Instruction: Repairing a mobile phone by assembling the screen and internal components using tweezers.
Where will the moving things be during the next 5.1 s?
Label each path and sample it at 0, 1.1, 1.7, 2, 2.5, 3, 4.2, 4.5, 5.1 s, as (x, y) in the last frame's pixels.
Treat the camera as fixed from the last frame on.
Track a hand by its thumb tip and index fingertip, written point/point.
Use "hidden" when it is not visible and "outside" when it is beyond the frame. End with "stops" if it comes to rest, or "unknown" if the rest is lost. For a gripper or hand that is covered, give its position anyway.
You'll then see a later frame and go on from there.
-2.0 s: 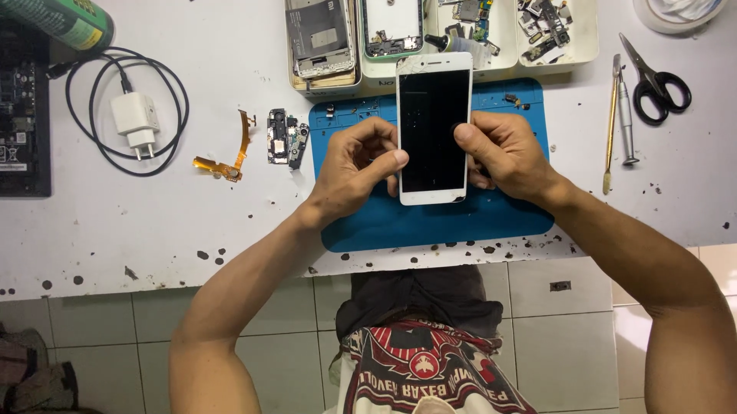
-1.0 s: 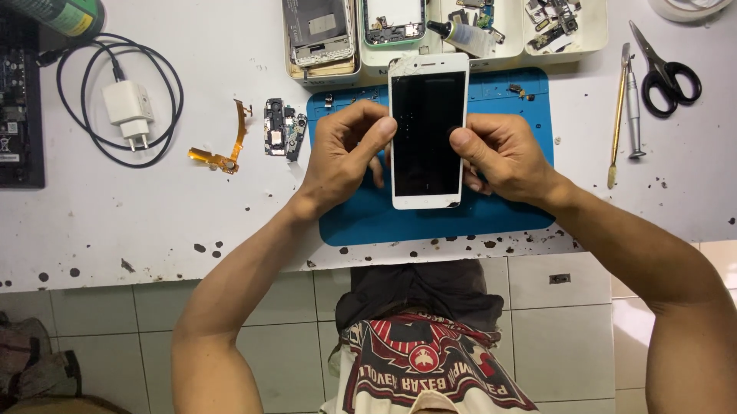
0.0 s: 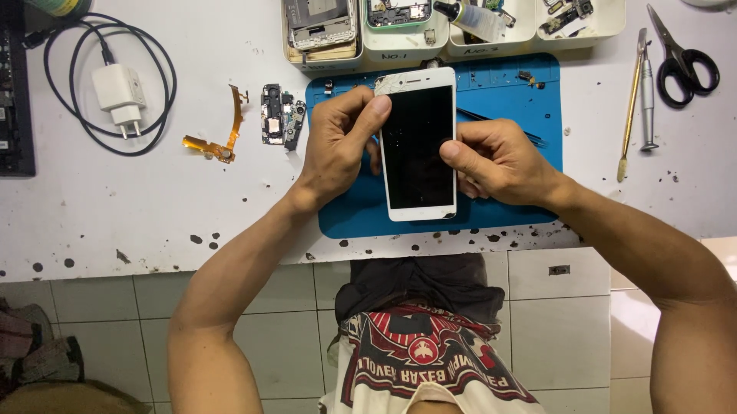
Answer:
white phone screen assembly: (418, 145) (434, 146) (426, 139) (420, 138) (422, 139) (429, 141) (437, 158) stops
left hand: (384, 99)/(387, 129) (408, 127)/(416, 124) (402, 116)/(412, 110) (392, 114)/(406, 106) (397, 113)/(408, 106) (407, 127)/(410, 118) (420, 141)/(405, 141) (422, 145)/(406, 145) (423, 146)/(413, 146)
right hand: (444, 146)/(454, 177) (452, 149)/(462, 161) (447, 154)/(461, 157) (452, 141)/(450, 148) (463, 132)/(456, 145) (464, 124)/(465, 139) (493, 83)/(481, 88) (487, 96)/(488, 116) (493, 99)/(478, 119)

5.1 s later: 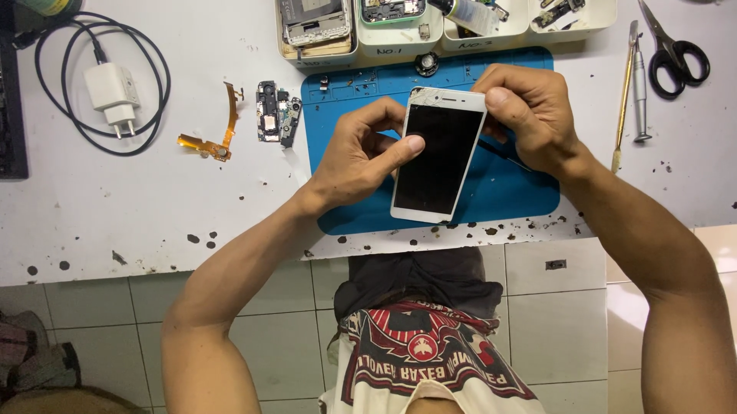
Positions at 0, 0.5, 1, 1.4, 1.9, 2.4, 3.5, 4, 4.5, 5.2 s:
white phone screen assembly: (436, 154) (438, 156) (441, 161) (443, 167) (443, 171) (428, 137) (430, 111) (425, 118) (426, 114) (436, 98)
left hand: (420, 140)/(410, 140) (424, 144)/(412, 142) (427, 148)/(415, 147) (430, 154)/(417, 152) (434, 157)/(423, 155) (413, 126)/(402, 119) (400, 124)/(402, 92) (383, 102)/(392, 114) (384, 98)/(391, 117) (413, 131)/(407, 129)
right hand: (489, 92)/(474, 113) (481, 95)/(463, 109) (472, 101)/(462, 116) (466, 111)/(468, 124) (457, 116)/(464, 130) (462, 104)/(435, 95) (452, 109)/(461, 142) (448, 123)/(473, 149) (452, 116)/(473, 147) (462, 91)/(478, 132)

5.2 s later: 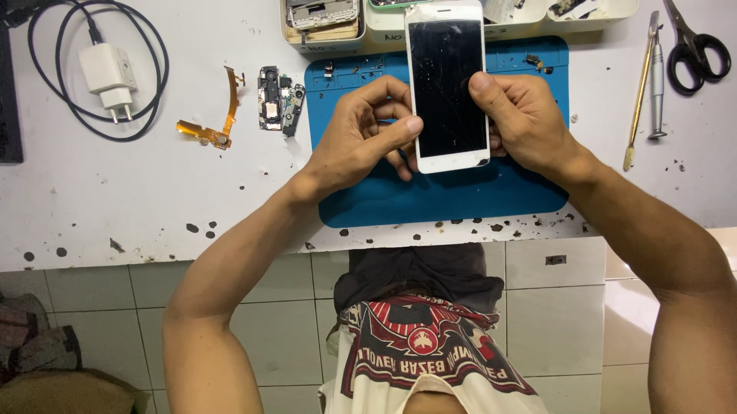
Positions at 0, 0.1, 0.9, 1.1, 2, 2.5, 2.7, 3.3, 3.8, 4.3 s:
white phone screen assembly: (448, 87) (449, 87) (458, 73) (459, 76) (453, 88) (445, 127) (445, 134) (444, 136) (443, 134) (443, 130)
left hand: (423, 123)/(416, 120) (426, 127)/(416, 115) (440, 153)/(448, 144) (441, 155)/(447, 148) (440, 167)/(445, 156) (431, 170)/(410, 165) (426, 163)/(427, 158) (426, 167)/(433, 159) (426, 165)/(433, 138) (421, 158)/(423, 144)
right hand: (475, 81)/(489, 124) (475, 78)/(490, 124) (481, 77)/(498, 118) (485, 76)/(497, 123) (479, 138)/(462, 152) (475, 147)/(466, 153) (467, 149)/(466, 155) (460, 163)/(452, 144) (459, 154)/(449, 145) (475, 155)/(455, 137)

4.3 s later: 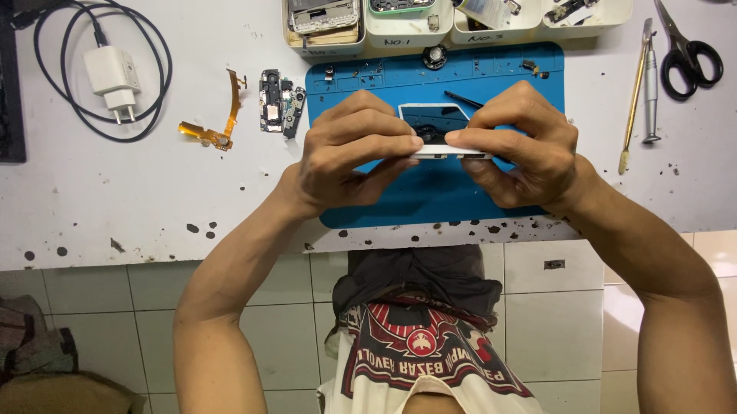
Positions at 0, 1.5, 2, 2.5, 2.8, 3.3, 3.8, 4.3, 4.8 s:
white phone screen assembly: (440, 131) (441, 131) (441, 133) (439, 134) (442, 136) (445, 136) (448, 135) (451, 123) (460, 122)
left hand: (419, 159)/(421, 145) (417, 157)/(429, 158) (430, 174)/(438, 161) (424, 166)/(430, 148) (426, 158)/(431, 140) (428, 152)/(438, 131) (435, 154)/(439, 128) (412, 133)/(427, 118) (425, 146)/(434, 128)
right hand: (471, 157)/(452, 138) (470, 177)/(455, 150) (458, 170)/(457, 155) (462, 162)/(458, 149) (478, 168)/(466, 142) (480, 159)/(473, 141) (483, 152)/(474, 137) (471, 146)/(467, 127) (503, 133)/(491, 122)

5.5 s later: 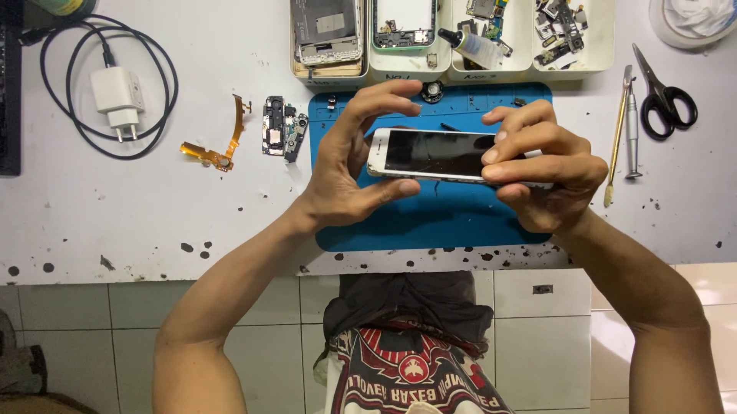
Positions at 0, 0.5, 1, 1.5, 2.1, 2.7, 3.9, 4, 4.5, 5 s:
white phone screen assembly: (456, 158) (439, 142) (427, 142) (425, 143) (430, 138) (439, 126) (431, 146) (433, 147) (440, 150) (440, 162)
left hand: (419, 186)/(408, 107) (397, 161)/(391, 80) (403, 156)/(383, 80) (421, 164)/(396, 90) (429, 169)/(408, 88) (401, 176)/(397, 62) (395, 153)/(412, 137) (396, 154)/(412, 138) (406, 162)/(423, 145) (425, 175)/(426, 162)
right hand: (506, 194)/(490, 177) (472, 200)/(466, 177) (448, 191)/(444, 174) (443, 192)/(432, 166) (429, 227)/(423, 159) (497, 111)/(489, 98) (505, 155)/(500, 142) (506, 161)/(498, 138) (486, 151)/(486, 139) (464, 164)/(462, 160)

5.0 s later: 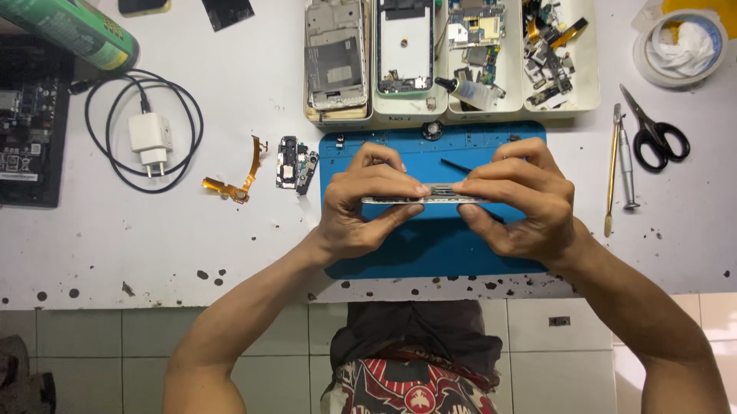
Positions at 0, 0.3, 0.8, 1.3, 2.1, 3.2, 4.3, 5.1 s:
white phone screen assembly: (438, 195) (438, 199) (439, 202) (438, 205) (442, 195) (429, 175) (426, 194) (427, 189)
left hand: (424, 207)/(425, 196) (423, 209)/(430, 197) (433, 211)/(433, 200) (433, 212)/(432, 201) (406, 213)/(429, 192) (403, 171)/(396, 120) (407, 167)/(401, 168) (402, 165)/(392, 164)
right hand: (460, 197)/(458, 193) (454, 201)/(452, 197) (451, 206)/(451, 201) (448, 210)/(448, 203) (467, 204)/(463, 187) (420, 230)/(430, 187) (457, 170)/(455, 171) (441, 219)/(421, 194)

